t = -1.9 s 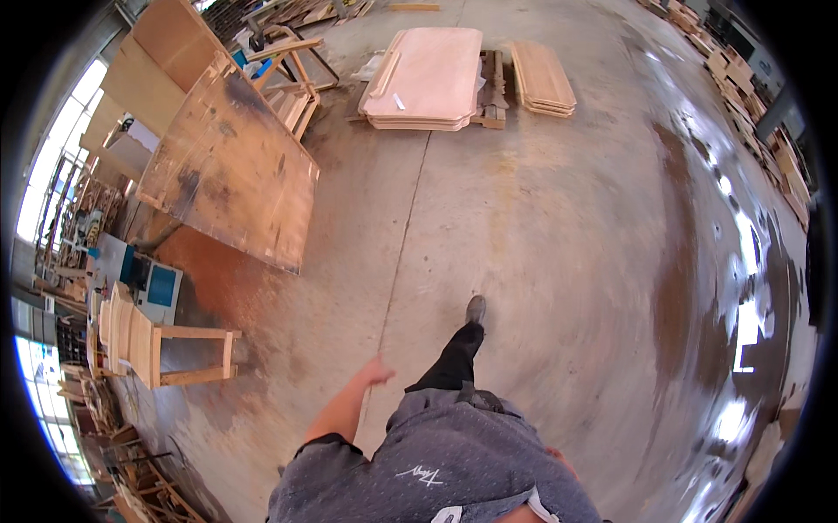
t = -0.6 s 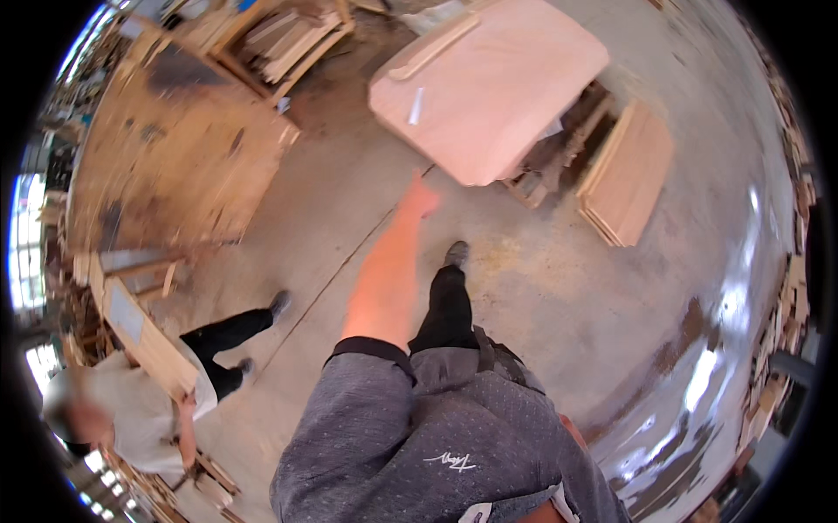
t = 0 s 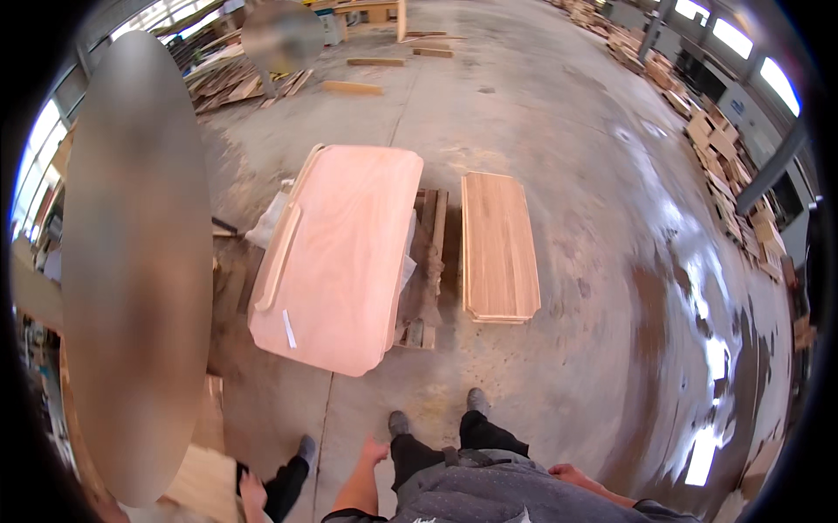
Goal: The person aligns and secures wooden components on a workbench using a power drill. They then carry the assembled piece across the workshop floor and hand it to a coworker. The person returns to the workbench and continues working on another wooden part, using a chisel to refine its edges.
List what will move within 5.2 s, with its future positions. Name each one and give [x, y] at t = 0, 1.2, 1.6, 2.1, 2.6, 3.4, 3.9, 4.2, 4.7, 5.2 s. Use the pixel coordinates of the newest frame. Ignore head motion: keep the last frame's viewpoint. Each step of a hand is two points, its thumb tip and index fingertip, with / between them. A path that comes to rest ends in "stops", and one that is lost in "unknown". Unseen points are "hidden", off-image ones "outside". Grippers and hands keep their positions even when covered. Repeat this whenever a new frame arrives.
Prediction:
left hand: [386, 445]/[370, 425] [419, 419]/[397, 419] [404, 421]/[386, 420] [402, 424]/[385, 420] [405, 425]/[393, 424] [403, 422]/[389, 420] [378, 373]/[355, 372] [437, 397]/[408, 390] [397, 347]/[400, 356] [518, 281]/[501, 272]
right hand: [547, 476]/[545, 478] [582, 420]/[579, 420] [576, 427]/[571, 426] [568, 430]/[564, 431] [577, 443]/[578, 442] [576, 441]/[576, 441] [596, 426]/[595, 428] [615, 406]/[613, 409] [643, 376]/[640, 376] [652, 328]/[649, 329]

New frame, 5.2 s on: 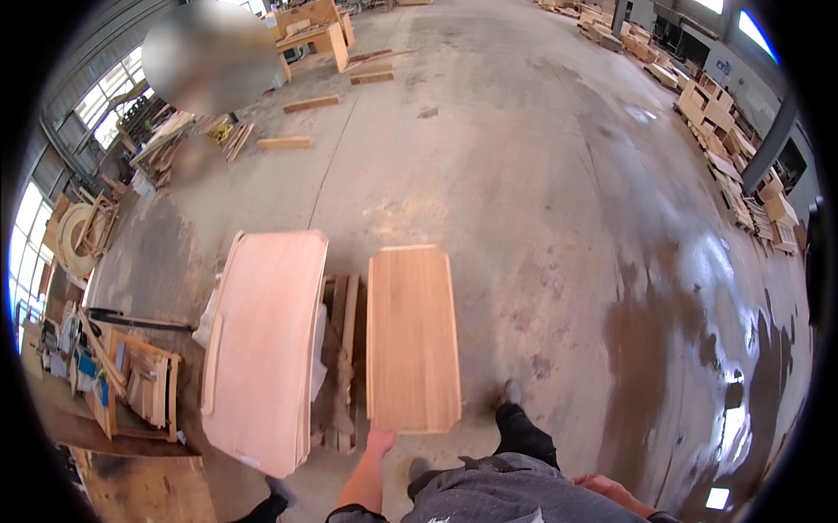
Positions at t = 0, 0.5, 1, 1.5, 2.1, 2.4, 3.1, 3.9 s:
left hand: [394, 427]/[377, 414] [444, 377]/[420, 370] [412, 238]/[401, 243] [397, 195]/[391, 205] [332, 133]/[326, 141] [323, 119]/[320, 127] [284, 101]/[282, 107] [273, 104]/[274, 109]
right hand: [572, 488]/[566, 490] [597, 376]/[593, 378] [555, 218]/[552, 223] [473, 120]/[477, 123] [412, 92]/[415, 91] [396, 84]/[399, 85] [337, 67]/[341, 66] [293, 64]/[294, 65]

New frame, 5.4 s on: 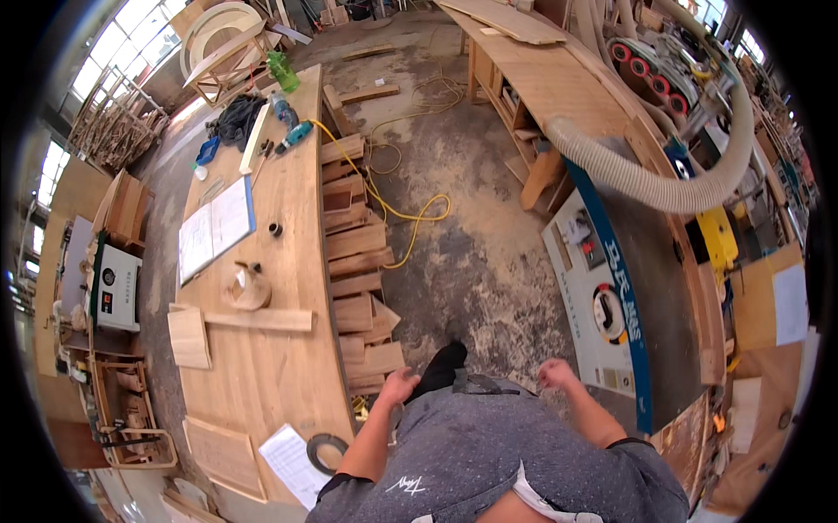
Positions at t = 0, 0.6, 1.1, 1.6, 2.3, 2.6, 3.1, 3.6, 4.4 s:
left hand: [418, 379]/[408, 370] [440, 196]/[432, 195] [464, 109]/[460, 109] [474, 58]/[474, 59] [478, 63]/[482, 67] [499, 69]/[510, 76] [505, 89]/[525, 92] [505, 91]/[512, 92] [506, 93]/[515, 97]
right hand: [541, 370]/[540, 373] [513, 199]/[511, 204] [530, 88]/[528, 92] [531, 69]/[529, 72] [500, 74]/[501, 78] [465, 92]/[467, 95] [389, 127]/[391, 127] [327, 160]/[313, 172] [326, 168]/[309, 183]

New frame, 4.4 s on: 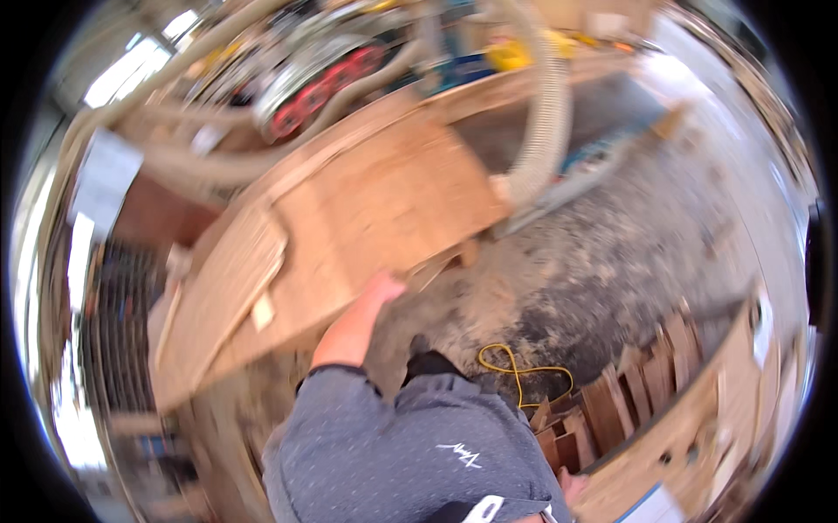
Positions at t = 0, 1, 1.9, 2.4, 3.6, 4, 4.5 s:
pinkish plywood template with scalloped corner and edge strips: hidden [255, 306] [306, 263] [372, 246] [398, 233] stops
left hand: [401, 286]/[395, 276] [272, 276]/[278, 273] [317, 276]/[322, 274] [362, 296]/[367, 293] [364, 296]/[368, 265] [365, 294]/[371, 266] [370, 292]/[374, 266]
right hand: [566, 469]/[587, 475] [482, 339]/[485, 341] [366, 270]/[377, 270] [406, 241]/[408, 235] [438, 241]/[444, 234] stops

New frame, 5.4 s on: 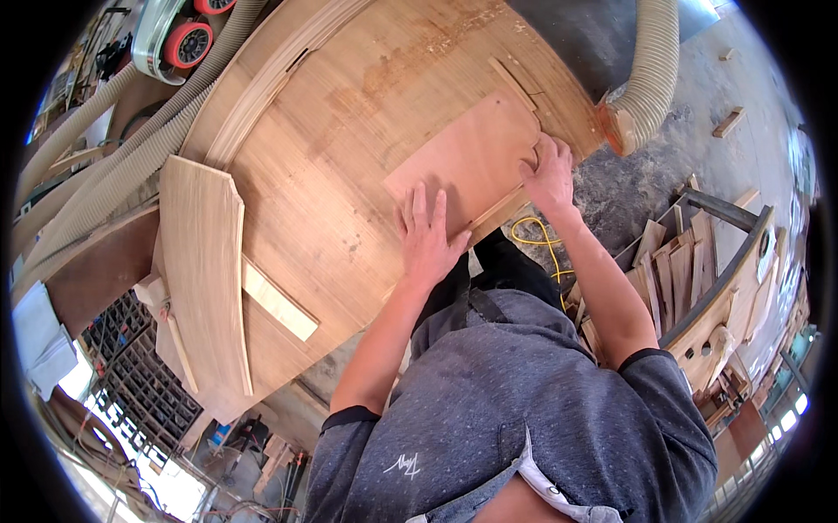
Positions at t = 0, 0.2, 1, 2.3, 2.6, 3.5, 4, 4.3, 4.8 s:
pinkish plywood template with scalloped corner and edge strips: [466, 162] [470, 158] [471, 157] [481, 152] [472, 159] [483, 162] [472, 159] stops
left hand: [464, 233]/[441, 191] [479, 186]/[458, 144] [480, 180]/[460, 141] [475, 193]/[475, 179] [486, 210]/[493, 191] [479, 212]/[466, 143] [457, 222]/[433, 163] [451, 235]/[411, 191] [435, 235]/[420, 225]
right hand: [524, 164]/[539, 138] [497, 168]/[503, 129] [492, 174]/[496, 137] [503, 186]/[505, 165] [492, 189]/[492, 183] [534, 177]/[539, 174] [539, 161]/[537, 158] [543, 178]/[549, 181] [535, 192]/[536, 185]

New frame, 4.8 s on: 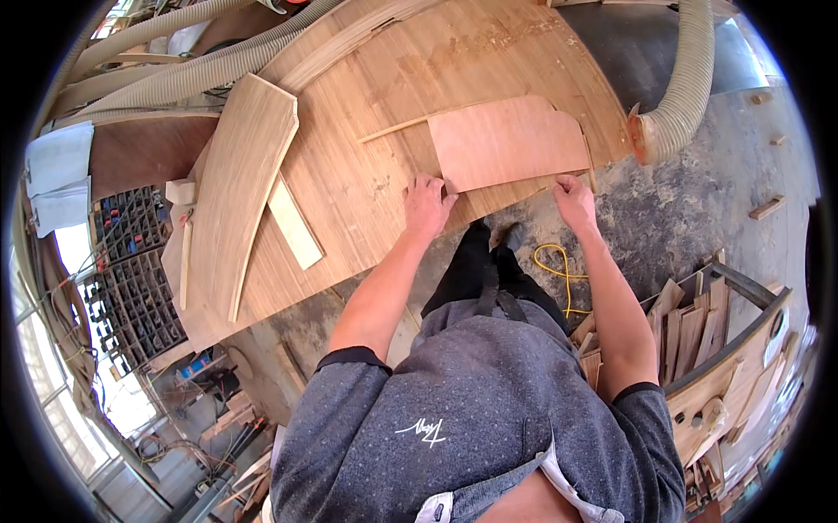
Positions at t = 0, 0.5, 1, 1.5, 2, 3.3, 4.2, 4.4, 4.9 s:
pinkish plywood template with scalloped corner and edge strips: [505, 143] [503, 142] [499, 143] [478, 114] [464, 93] [487, 107] [478, 128] [500, 127] [498, 106]
left hand: [454, 199]/[443, 187] [446, 185]/[437, 189] [430, 191]/[424, 158] [423, 188]/[411, 151] [412, 191]/[411, 169] [423, 185]/[419, 147] [425, 163]/[426, 150] [446, 135]/[454, 140] [452, 86]/[458, 92]
right hand: [556, 184]/[559, 181] [534, 238]/[536, 232] [517, 303]/[518, 305] [455, 274]/[454, 271] [432, 283]/[431, 280] [408, 269]/[404, 269] [532, 297]/[531, 295] [545, 285]/[543, 285] [561, 289]/[556, 287]

